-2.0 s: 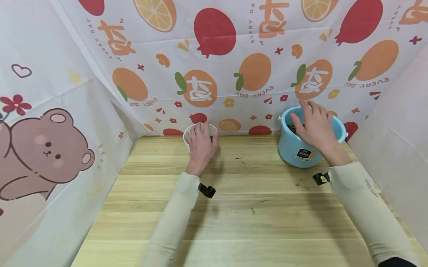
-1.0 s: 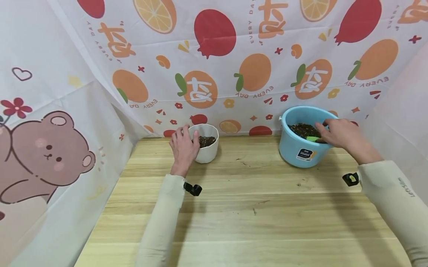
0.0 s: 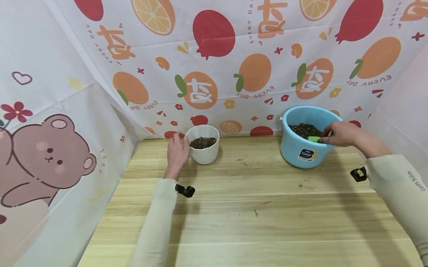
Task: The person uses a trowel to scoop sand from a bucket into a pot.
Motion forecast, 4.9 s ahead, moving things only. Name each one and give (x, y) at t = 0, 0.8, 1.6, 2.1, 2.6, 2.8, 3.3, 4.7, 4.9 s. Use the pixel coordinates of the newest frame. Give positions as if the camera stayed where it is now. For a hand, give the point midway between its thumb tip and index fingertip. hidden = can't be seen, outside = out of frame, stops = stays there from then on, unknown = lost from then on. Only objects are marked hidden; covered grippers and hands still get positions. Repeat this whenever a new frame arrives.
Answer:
green garden trowel: (314, 139) (315, 138) (321, 134) (325, 132) (327, 132) (326, 132) (323, 133) (320, 133) (320, 133)
right hand: (311, 140) (315, 138) (322, 134) (330, 130) (335, 129) (333, 129) (325, 128) stops

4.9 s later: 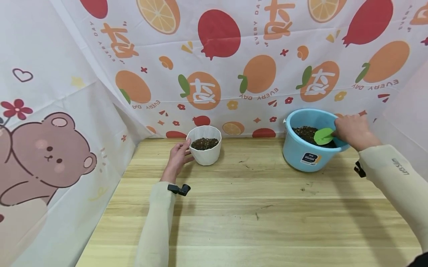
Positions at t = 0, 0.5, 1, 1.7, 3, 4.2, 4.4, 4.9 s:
green garden trowel: (324, 136) (323, 136) (322, 136) (321, 136) (317, 136) (311, 136) stops
right hand: (328, 133) (327, 133) (327, 135) (326, 135) (322, 135) (314, 139) stops

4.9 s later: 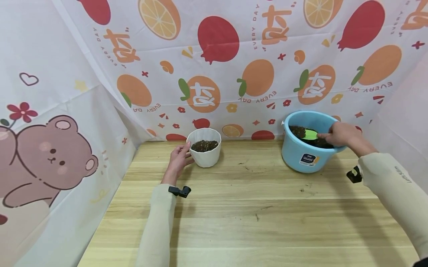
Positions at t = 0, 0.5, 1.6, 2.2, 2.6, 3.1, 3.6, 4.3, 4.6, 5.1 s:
green garden trowel: (310, 135) (311, 134) (315, 128) (316, 126) (314, 125) (310, 123) (304, 122) (292, 121) (287, 120) (277, 121)
right hand: (314, 140) (317, 138) (320, 135) (322, 132) (320, 131) (315, 130) (310, 128) (300, 126) (295, 125) (285, 124)

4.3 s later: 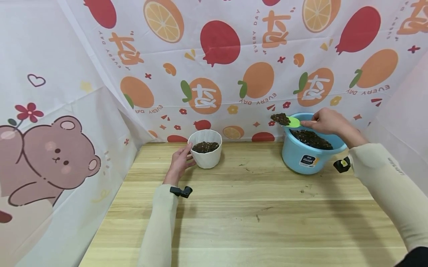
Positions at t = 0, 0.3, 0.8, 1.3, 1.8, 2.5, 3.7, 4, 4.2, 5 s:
green garden trowel: (292, 122) (287, 122) (277, 122) (266, 123) (256, 124) (242, 131) (223, 138) (220, 138) (218, 138) (215, 139)
right hand: (300, 127) (295, 126) (285, 125) (273, 126) (263, 127) (247, 133) (227, 139) (222, 139) (221, 139) (217, 138)

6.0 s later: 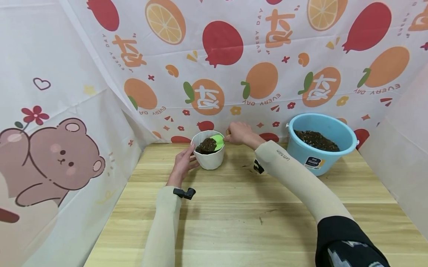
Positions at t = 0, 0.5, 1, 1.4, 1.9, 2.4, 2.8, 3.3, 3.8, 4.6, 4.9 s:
green garden trowel: (217, 142) (217, 142) (217, 141) (214, 141) (213, 140) (213, 137) (212, 137) (214, 135) (224, 131) (249, 123) (262, 121)
right hand: (217, 140) (217, 139) (218, 138) (216, 137) (222, 135) (221, 135) (215, 138) (220, 137) (232, 137) (257, 131) (270, 130)

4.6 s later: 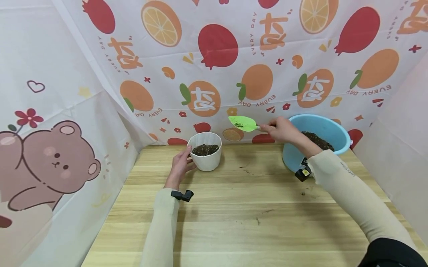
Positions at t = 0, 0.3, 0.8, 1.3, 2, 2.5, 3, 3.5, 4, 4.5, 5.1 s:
green garden trowel: (245, 124) (258, 122) (277, 121) (290, 121) (301, 125) (308, 126) (318, 128) (324, 130) (325, 131) stops
right hand: (253, 132) (266, 131) (287, 131) (303, 132) (314, 135) (318, 138) (329, 140) (334, 142) (334, 138) (336, 140) (338, 136)

